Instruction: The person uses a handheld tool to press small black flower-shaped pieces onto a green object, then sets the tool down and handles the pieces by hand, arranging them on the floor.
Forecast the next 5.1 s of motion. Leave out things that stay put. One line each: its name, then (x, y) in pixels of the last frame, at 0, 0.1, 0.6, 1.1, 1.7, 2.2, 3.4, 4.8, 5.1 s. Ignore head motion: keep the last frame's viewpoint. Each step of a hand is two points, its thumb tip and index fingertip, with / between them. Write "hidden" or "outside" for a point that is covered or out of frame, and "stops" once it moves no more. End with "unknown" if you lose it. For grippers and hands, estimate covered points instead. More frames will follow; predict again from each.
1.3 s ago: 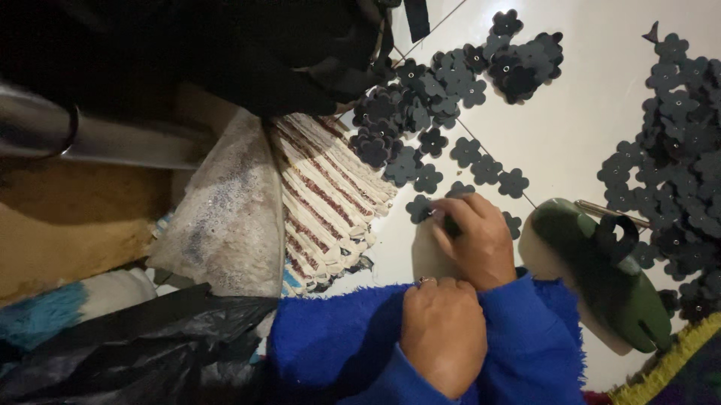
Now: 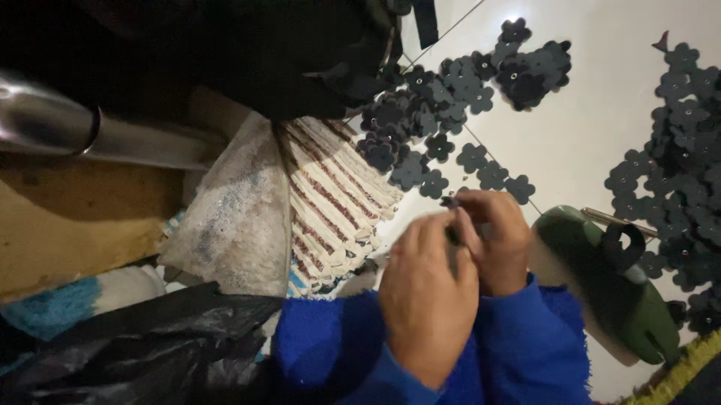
small black flower-shaped piece: (449, 204) (463, 213) (443, 217) (445, 226) (452, 230) (451, 231) (428, 218) stops
left hand: (463, 253)/(446, 226) (456, 228)/(428, 202) (437, 224)/(437, 216) (452, 235)/(450, 218) (449, 238)/(451, 225) (448, 235)/(449, 226) (510, 346)/(496, 354) (530, 352)/(510, 359) (533, 357)/(514, 367)
right hand: (459, 211)/(463, 198) (476, 215)/(484, 204) (486, 224)/(505, 213) (464, 237)/(481, 207) (461, 238)/(493, 183) (458, 239)/(485, 182) (430, 232)/(440, 188) (431, 197)/(431, 184) (448, 192)/(451, 188)

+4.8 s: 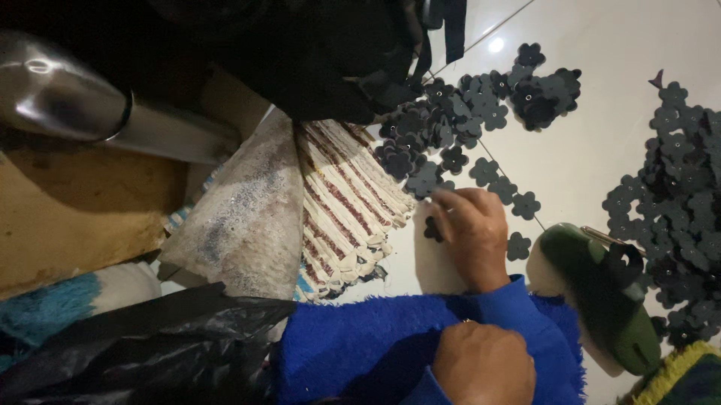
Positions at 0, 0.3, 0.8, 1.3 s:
left hand: (525, 362)/(505, 369) (528, 367)/(508, 377) (527, 360)/(506, 368) (513, 354)/(491, 360)
right hand: (437, 208)/(438, 194) (453, 203)/(456, 200) (472, 196)/(479, 193) (443, 214)/(443, 204)

